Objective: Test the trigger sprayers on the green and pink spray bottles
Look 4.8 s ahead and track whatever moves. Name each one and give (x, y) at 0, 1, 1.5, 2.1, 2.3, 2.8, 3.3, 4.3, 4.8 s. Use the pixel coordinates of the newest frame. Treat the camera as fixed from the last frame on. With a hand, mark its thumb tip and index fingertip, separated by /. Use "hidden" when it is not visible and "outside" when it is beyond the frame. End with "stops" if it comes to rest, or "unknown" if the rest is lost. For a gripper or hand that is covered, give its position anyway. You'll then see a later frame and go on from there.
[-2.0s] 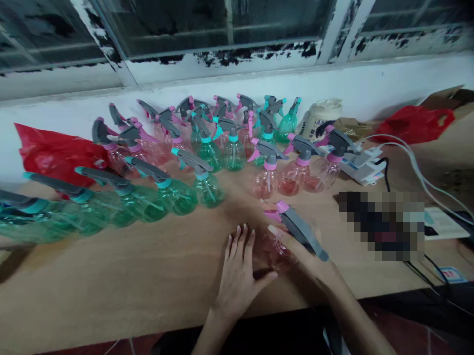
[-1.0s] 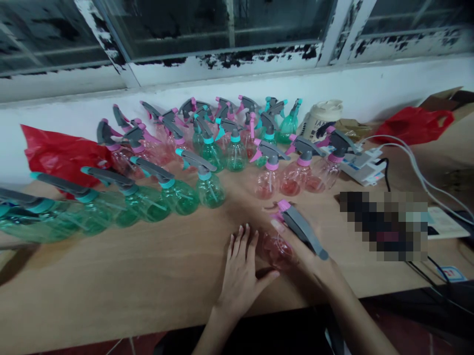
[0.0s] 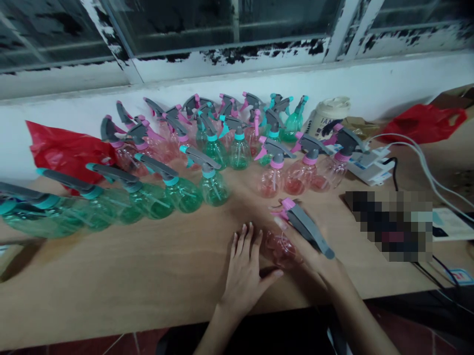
pink spray bottle with grey trigger head: hidden (290, 239) (289, 239) (289, 237) (290, 238) (287, 238) (289, 238) (287, 238) (276, 236)

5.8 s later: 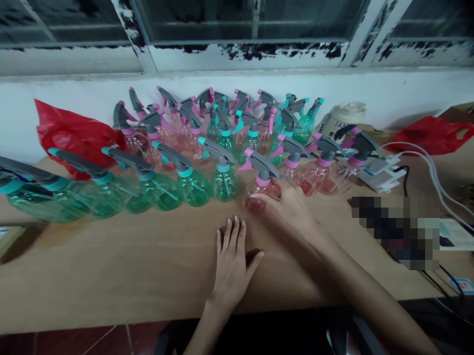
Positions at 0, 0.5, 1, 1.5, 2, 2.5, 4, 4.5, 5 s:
pink spray bottle with grey trigger head: (261, 187) (257, 177) (256, 174) stops
pink spray bottle with grey trigger head: (288, 169) (288, 169) (288, 169) (288, 169) (288, 169) (287, 170) (291, 254) (299, 252) (313, 245)
right hand: (255, 194)/(264, 184) (253, 182)/(263, 170) (253, 180)/(263, 164) (257, 180)/(266, 161) (302, 180)/(299, 173) (285, 173)/(292, 163) (279, 262)/(273, 221) (285, 242)/(279, 224) (298, 229)/(291, 219)

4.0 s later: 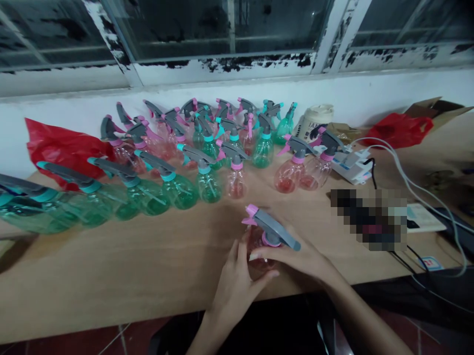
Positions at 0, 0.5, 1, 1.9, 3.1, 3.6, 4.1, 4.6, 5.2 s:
pink spray bottle with grey trigger head: (267, 247) (273, 243) (280, 232) (278, 217) (276, 210) stops
left hand: (271, 269)/(252, 229) (282, 272)/(262, 235) (261, 251)/(257, 216) (257, 240)/(254, 216) (254, 236)/(255, 220) stops
right hand: (252, 253)/(248, 217) (258, 235)/(251, 218) (269, 223)/(262, 213) (274, 218)/(267, 208) (274, 215)/(270, 196) (271, 213)/(266, 205) (271, 211)/(268, 212) (273, 213)/(271, 196) (270, 209)/(266, 205)

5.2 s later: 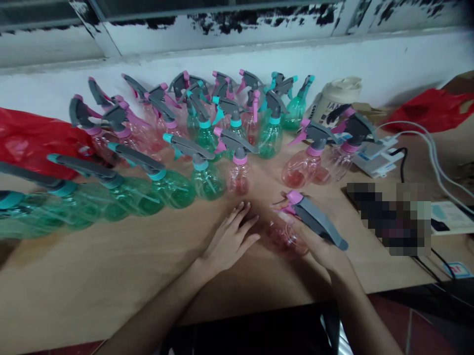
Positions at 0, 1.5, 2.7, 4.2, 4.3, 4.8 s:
pink spray bottle with grey trigger head: (294, 228) (290, 229) (282, 228) (282, 229) (283, 230) (287, 224)
right hand: (283, 217)/(276, 211) (280, 216)/(274, 209) (271, 213)/(265, 203) (273, 227)/(274, 201) (275, 230)/(277, 199) (281, 239)/(292, 214)

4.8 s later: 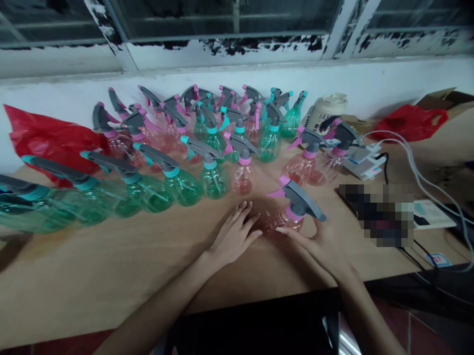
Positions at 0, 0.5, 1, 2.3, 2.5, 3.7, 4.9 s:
pink spray bottle with grey trigger head: (287, 215) (278, 181) (274, 172) (272, 163) stops
pink spray bottle with grey trigger head: (304, 162) (304, 162) (304, 162) (306, 158) (306, 157) (307, 158) (313, 178)
right hand: (282, 228)/(291, 208) (271, 188)/(283, 177) (272, 175)/(281, 165) (273, 172)/(281, 160) (273, 170)/(278, 161) (293, 172)/(294, 166) (298, 184)/(317, 171)

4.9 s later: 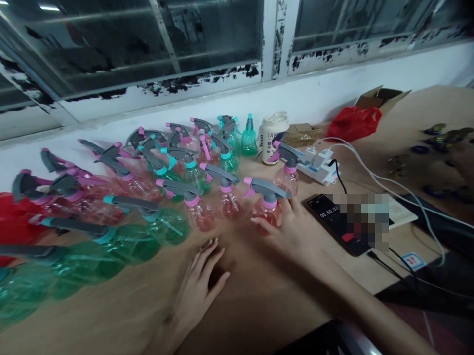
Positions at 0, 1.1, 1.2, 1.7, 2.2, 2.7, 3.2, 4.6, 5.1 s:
pink spray bottle with grey trigger head: (268, 210) (246, 286) (247, 285) (253, 279) (252, 278) (250, 279) (251, 278) (245, 274) (243, 264)
left hand: (223, 271)/(223, 250) (259, 313)/(247, 260) (257, 317)/(245, 259) (258, 318)/(245, 256) (258, 312)/(245, 256) (258, 311)/(245, 256) (257, 309)/(245, 256) (244, 294)/(241, 256) (244, 293)/(238, 254)
right hand: (257, 218)/(275, 197) (228, 274)/(226, 264) (230, 276)/(228, 263) (236, 275)/(234, 266) (235, 275)/(236, 265) (235, 274)/(227, 259) (233, 271)/(228, 262) (238, 262)/(233, 247) (237, 249)/(235, 243)

